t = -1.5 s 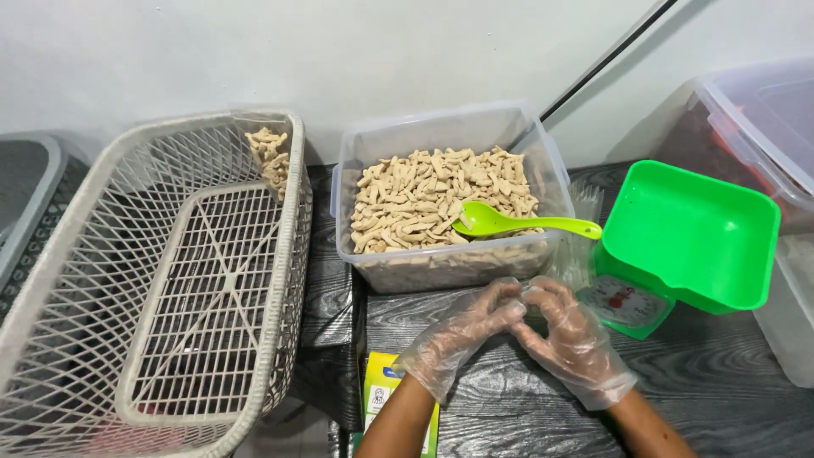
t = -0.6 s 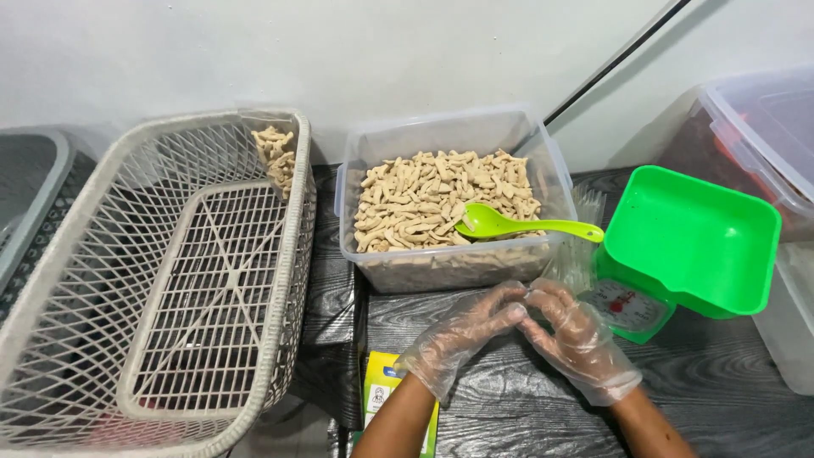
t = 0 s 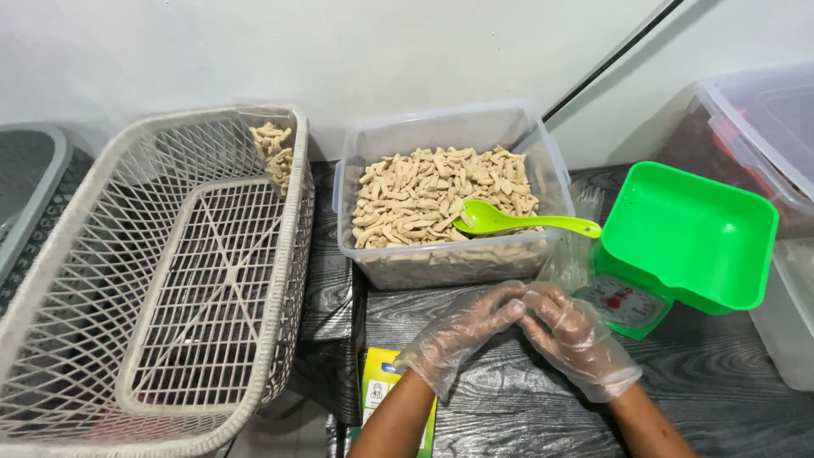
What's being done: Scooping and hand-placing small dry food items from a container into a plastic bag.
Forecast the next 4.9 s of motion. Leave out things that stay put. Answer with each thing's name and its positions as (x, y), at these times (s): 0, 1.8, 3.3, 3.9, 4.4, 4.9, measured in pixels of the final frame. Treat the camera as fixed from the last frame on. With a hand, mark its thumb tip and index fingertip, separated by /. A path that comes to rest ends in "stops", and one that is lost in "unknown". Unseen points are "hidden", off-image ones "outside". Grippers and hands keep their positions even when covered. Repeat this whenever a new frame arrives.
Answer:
small clear plastic bag: (544, 284) (490, 318) (515, 303) (472, 307) (356, 252) (366, 245)
left hand: (523, 308)/(532, 294) (476, 316)/(509, 272) (531, 370)/(548, 264) (509, 351)/(497, 251) (386, 267)/(355, 238) (395, 263)/(340, 211)
right hand: (524, 316)/(514, 294) (478, 399)/(470, 402) (538, 310)/(526, 303) (504, 322)/(490, 315) (543, 237)/(530, 232) (524, 230)/(532, 217)

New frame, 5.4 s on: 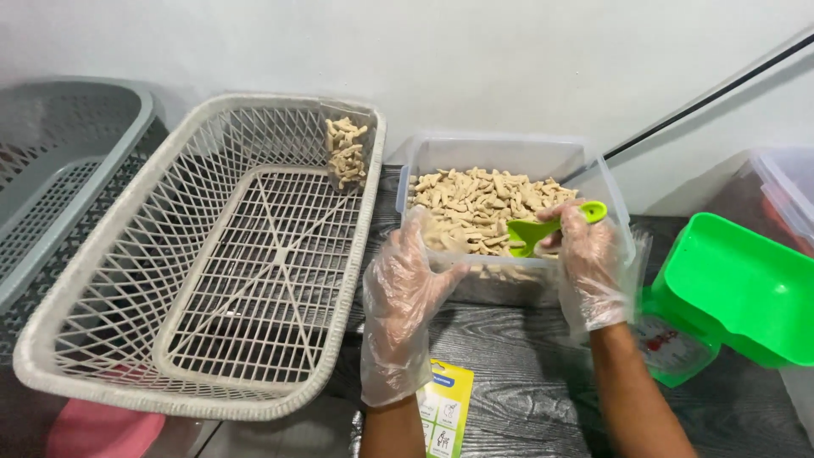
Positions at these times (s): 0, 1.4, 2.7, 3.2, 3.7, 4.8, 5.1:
lime green plastic spoon: (549, 229) (578, 221) (557, 240) (551, 241) (574, 226) (521, 225) (545, 238)
small clear plastic bag: (441, 242) (465, 241) (465, 243) (466, 242) (468, 239) (444, 236) (447, 236)
left hand: (474, 272)/(418, 219) (499, 267)/(438, 211) (498, 268)/(441, 211) (502, 267)/(440, 213) (498, 264)/(437, 208) (472, 246)/(417, 205) (479, 251)/(415, 207)
right hand: (570, 211)/(555, 218) (641, 227)/(632, 223) (589, 223)/(578, 235) (592, 224)/(578, 232) (645, 227)/(634, 226) (545, 246)/(529, 240) (580, 237)/(555, 245)

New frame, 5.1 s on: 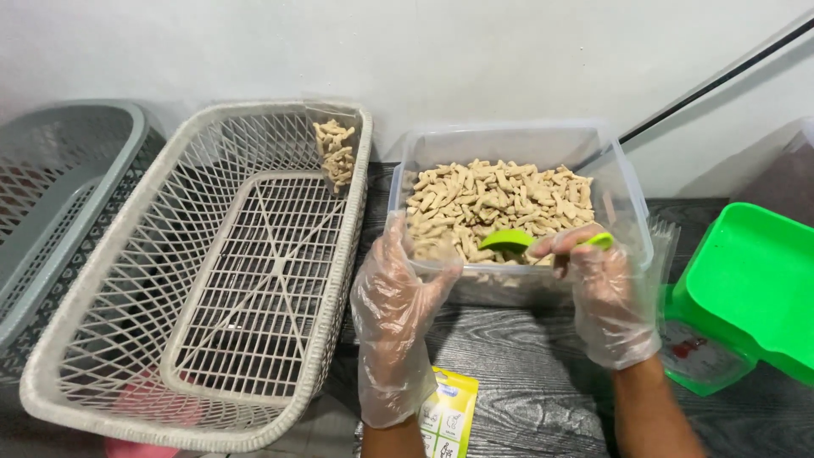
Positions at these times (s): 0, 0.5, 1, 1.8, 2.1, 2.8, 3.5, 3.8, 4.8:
lime green plastic spoon: (541, 244) (548, 244) (567, 234) (540, 269) (563, 235) (570, 245) (584, 234) (588, 231) (593, 234)
small clear plastic bag: (432, 247) (445, 249) (449, 248) stops
left hand: (466, 264)/(398, 216) (478, 277)/(413, 217) (480, 273)/(415, 215) (487, 274)/(419, 215) (484, 278)/(418, 216) stops
right hand: (577, 246)/(552, 252) (601, 224)/(581, 231) (648, 225)/(634, 223) (587, 331)/(579, 320) (576, 245)/(561, 243) (616, 218)/(595, 232) (657, 221)/(648, 221) (687, 239)/(673, 229) (598, 232)/(580, 242)

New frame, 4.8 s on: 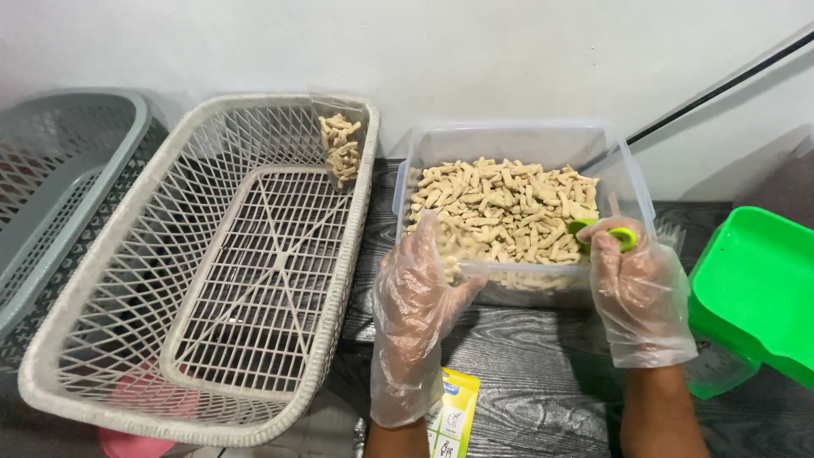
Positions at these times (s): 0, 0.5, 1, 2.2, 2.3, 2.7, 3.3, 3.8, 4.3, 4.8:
lime green plastic spoon: (600, 233) (572, 247) (573, 233) (574, 246) (554, 264) (596, 255) (604, 242) (603, 244) (566, 215) (577, 240)
left hand: (487, 273)/(425, 212) (493, 275)/(429, 213) (498, 273)/(431, 210) (494, 264)/(435, 213) (494, 264)/(434, 211) (491, 268)/(430, 211) (495, 274)/(435, 211) (492, 274)/(435, 215) (498, 288)/(434, 210) (501, 289)/(435, 212)
right hand: (606, 230)/(586, 240) (614, 220)/(600, 234) (648, 215)/(636, 217) (658, 275)/(655, 260) (620, 311)/(617, 292) (654, 329)/(650, 301) (635, 271)/(620, 258) (637, 278)/(623, 264) (576, 231)/(570, 226) (625, 234)/(607, 234)

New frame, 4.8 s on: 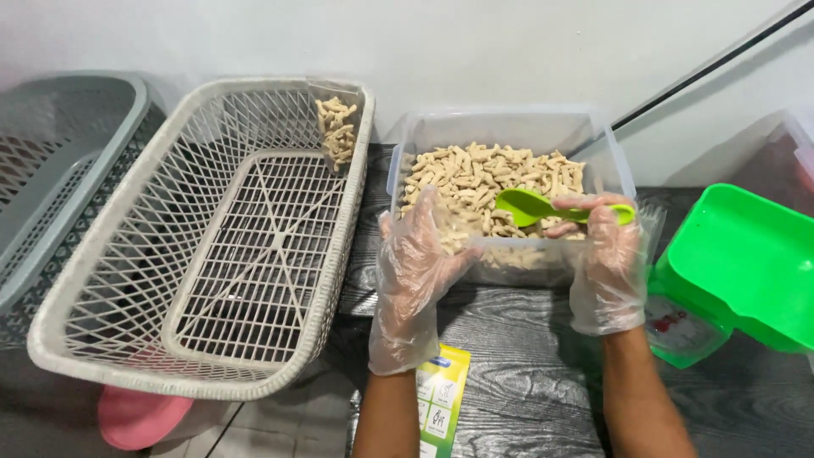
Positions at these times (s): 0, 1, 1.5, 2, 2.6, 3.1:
lime green plastic spoon: (560, 210) (560, 205) (565, 196) (580, 188) (579, 204) (527, 199)
right hand: (604, 203)/(588, 204) (595, 174)/(598, 175) (617, 176)/(611, 178) (664, 175)/(643, 171) (605, 207)/(589, 206) (545, 180)/(533, 186)

